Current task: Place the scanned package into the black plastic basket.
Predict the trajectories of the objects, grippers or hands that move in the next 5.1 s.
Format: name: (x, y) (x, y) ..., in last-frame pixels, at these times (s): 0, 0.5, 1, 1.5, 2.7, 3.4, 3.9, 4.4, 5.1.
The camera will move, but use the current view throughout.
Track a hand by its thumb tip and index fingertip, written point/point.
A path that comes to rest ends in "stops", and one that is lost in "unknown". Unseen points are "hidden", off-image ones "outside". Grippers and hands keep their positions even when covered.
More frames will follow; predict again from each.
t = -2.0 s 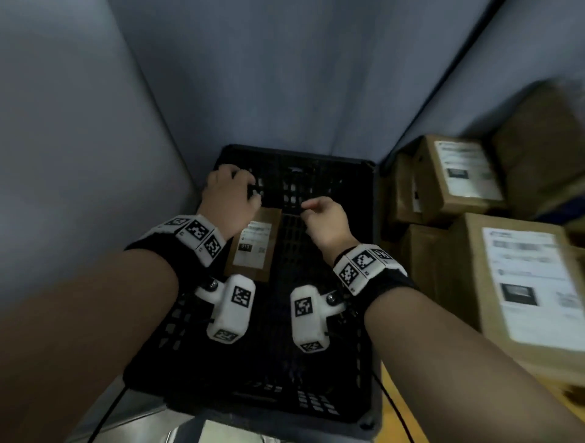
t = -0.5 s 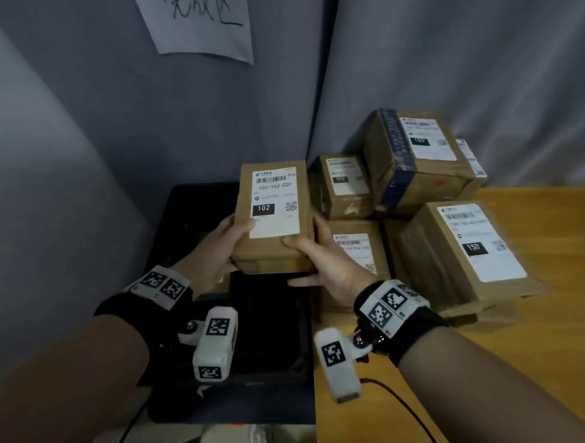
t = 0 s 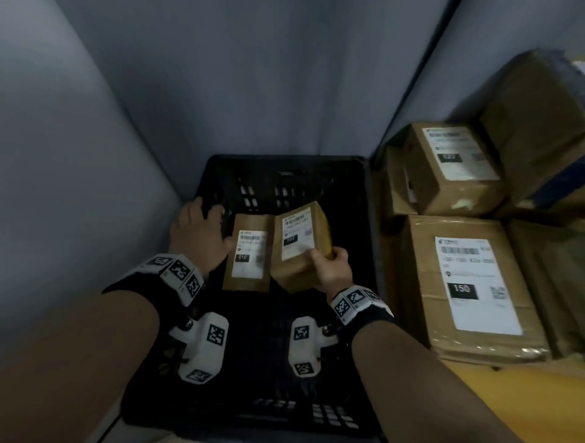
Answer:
flat cardboard box labeled 150: (556, 279) (556, 279) (556, 279) (556, 279) (486, 249) (299, 236) (262, 317) (244, 327) (231, 324)
left hand: (232, 234)/(218, 205) (227, 260)/(220, 238) (254, 239)/(248, 218) (347, 176)/(338, 154) outside/(553, 233) (282, 230)/(279, 228) (244, 305)/(241, 307) (195, 262)/(193, 229) (191, 261)/(185, 224)
right hand: (307, 249)/(330, 248) (299, 263)/(304, 254) (303, 240)/(308, 237) (452, 155)/(438, 150) outside (314, 263)/(338, 248) (278, 314)/(275, 317) (254, 292)/(255, 308) (229, 296)/(242, 306)

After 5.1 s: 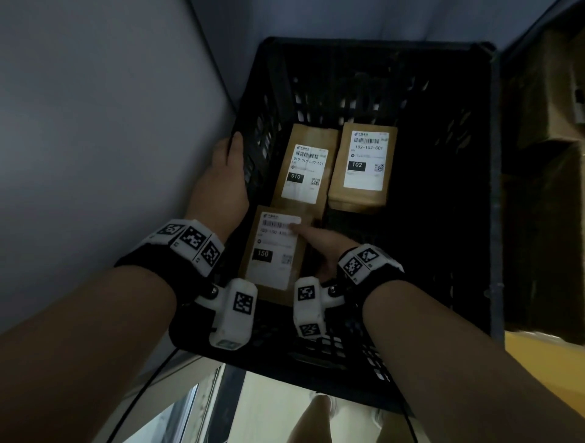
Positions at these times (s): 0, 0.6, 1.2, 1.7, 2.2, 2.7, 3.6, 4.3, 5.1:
flat cardboard box labeled 150: (275, 253) (277, 243) (292, 232) stops
cardboard box with blue tape: outside outside outside outside outside hidden (383, 223) (367, 239) (355, 238)
left hand: (240, 179)/(234, 131) (242, 178)/(235, 129) (428, 28)/outside outside outside unknown
right hand: (279, 224)/(290, 237) (286, 224)/(301, 216) (547, 61)/(549, 68) unknown

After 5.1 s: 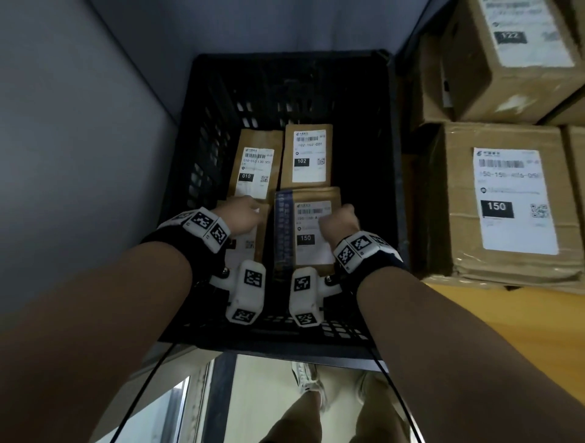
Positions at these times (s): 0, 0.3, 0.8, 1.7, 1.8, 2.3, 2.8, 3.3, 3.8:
large cardboard box labeled 150: (507, 201) (507, 201) (507, 201) (514, 171) (504, 162) (315, 110) (243, 127) (248, 136) (246, 140)
left hand: (264, 214)/(259, 218) (294, 174)/(286, 166) (445, 175)/(417, 168) (514, 166)/(474, 136) (517, 149)/(455, 121) (269, 143)/(268, 96) (234, 163)/(218, 126) (217, 163)/(217, 152) (224, 142)/(225, 139)
right hand: (327, 217)/(340, 210) (345, 161)/(336, 154) (575, 203)/(556, 187) outside/(569, 158) outside/(563, 153) (352, 148)/(359, 97) (265, 154)/(269, 139) (270, 167)/(278, 148) (283, 155)/(283, 142)

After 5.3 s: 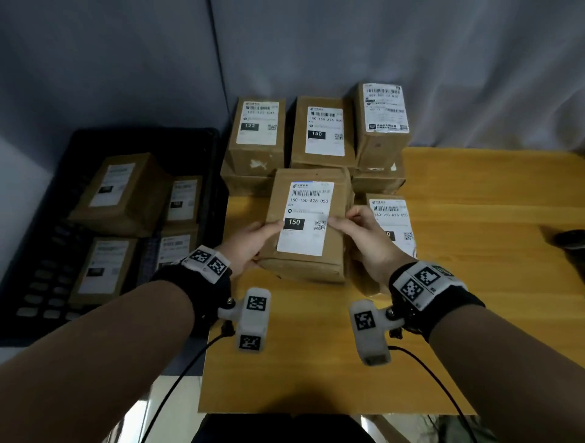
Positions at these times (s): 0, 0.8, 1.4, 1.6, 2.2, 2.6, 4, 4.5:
large taped cardboard box labeled 150: (307, 224) (165, 187) (161, 184) (166, 190) (175, 185) stops
narrow cardboard box labeled 150: (391, 230) (391, 230) (391, 230) (391, 230) (391, 230) (391, 230) (365, 237) (237, 217)
left hand: (285, 221)/(280, 224) (110, 199)/(141, 210) (109, 214)/(111, 207) (116, 218)/(118, 207) (109, 215)/(116, 207) (111, 189)/(117, 180) (297, 240)/(291, 231) (221, 212)/(206, 212)
right hand: (327, 220)/(343, 219) (180, 180)/(219, 174) (140, 194)/(185, 186) (166, 195)/(195, 195) (184, 200)/(195, 214) (167, 189)/(168, 193) (343, 259)/(371, 208) (234, 227)/(257, 188)

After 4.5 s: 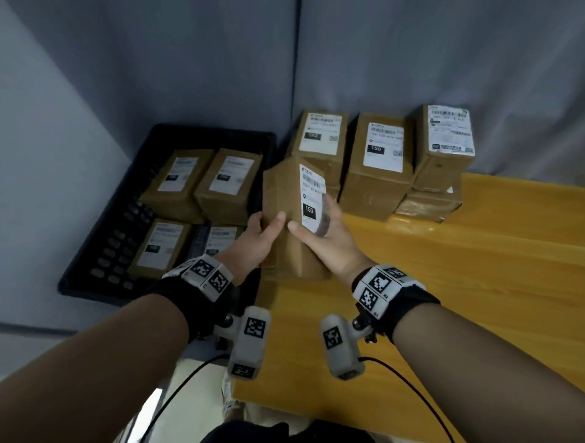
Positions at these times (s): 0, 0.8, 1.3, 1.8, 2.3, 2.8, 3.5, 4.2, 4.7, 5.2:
narrow cardboard box labeled 150: (295, 217) (158, 243) (162, 234) (143, 228) (140, 221) stops
small cardboard box labeled 122: (321, 142) (321, 142) (321, 142) (321, 142) (321, 142) (321, 142) (318, 139) (207, 164) (176, 226) (181, 237)
left hand: (285, 209)/(266, 210) (143, 238)/(128, 231) (172, 260)/(165, 218) (157, 242)/(147, 219) (190, 200)/(186, 181) (302, 157)/(281, 149) (334, 165)/(311, 132) (205, 187)/(178, 150) (181, 249)/(163, 214) (190, 264)/(171, 225)
right hand: (294, 225)/(318, 193) (204, 214)/(210, 217) (199, 217)/(208, 221) (197, 219)/(207, 224) (247, 201)/(256, 197) (360, 177)/(358, 173) (382, 179)/(375, 172) (262, 186)/(266, 179) (225, 231)/(231, 224) (230, 232)/(239, 224)

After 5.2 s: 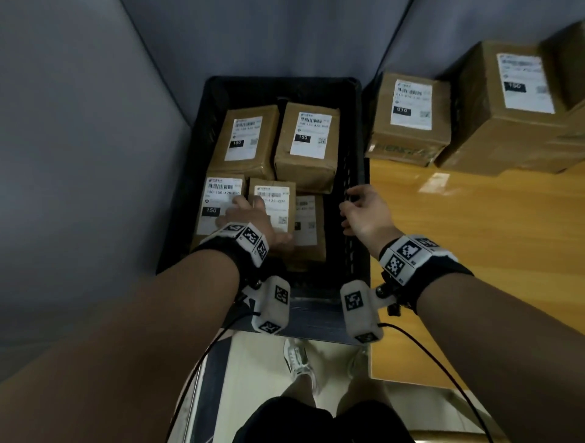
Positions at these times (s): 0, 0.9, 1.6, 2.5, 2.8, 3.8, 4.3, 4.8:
small cardboard box with full white label: (569, 68) (569, 68) (569, 68) (569, 25) (390, 100) (309, 216) (316, 197) (316, 197)
left hand: (293, 240)/(257, 197) (298, 211)/(290, 199) (497, 95)/(476, 89) (489, 78)/(454, 73) (419, 85)/(356, 77) (279, 182)/(264, 198) (285, 193)/(280, 195) (400, 130)/(397, 131)
right hand: (344, 201)/(347, 190) (363, 205)/(361, 193) outside (580, 59)/outside (407, 133)/(448, 83) (325, 240)/(324, 216) (338, 209)/(336, 202) (501, 150)/(504, 135)

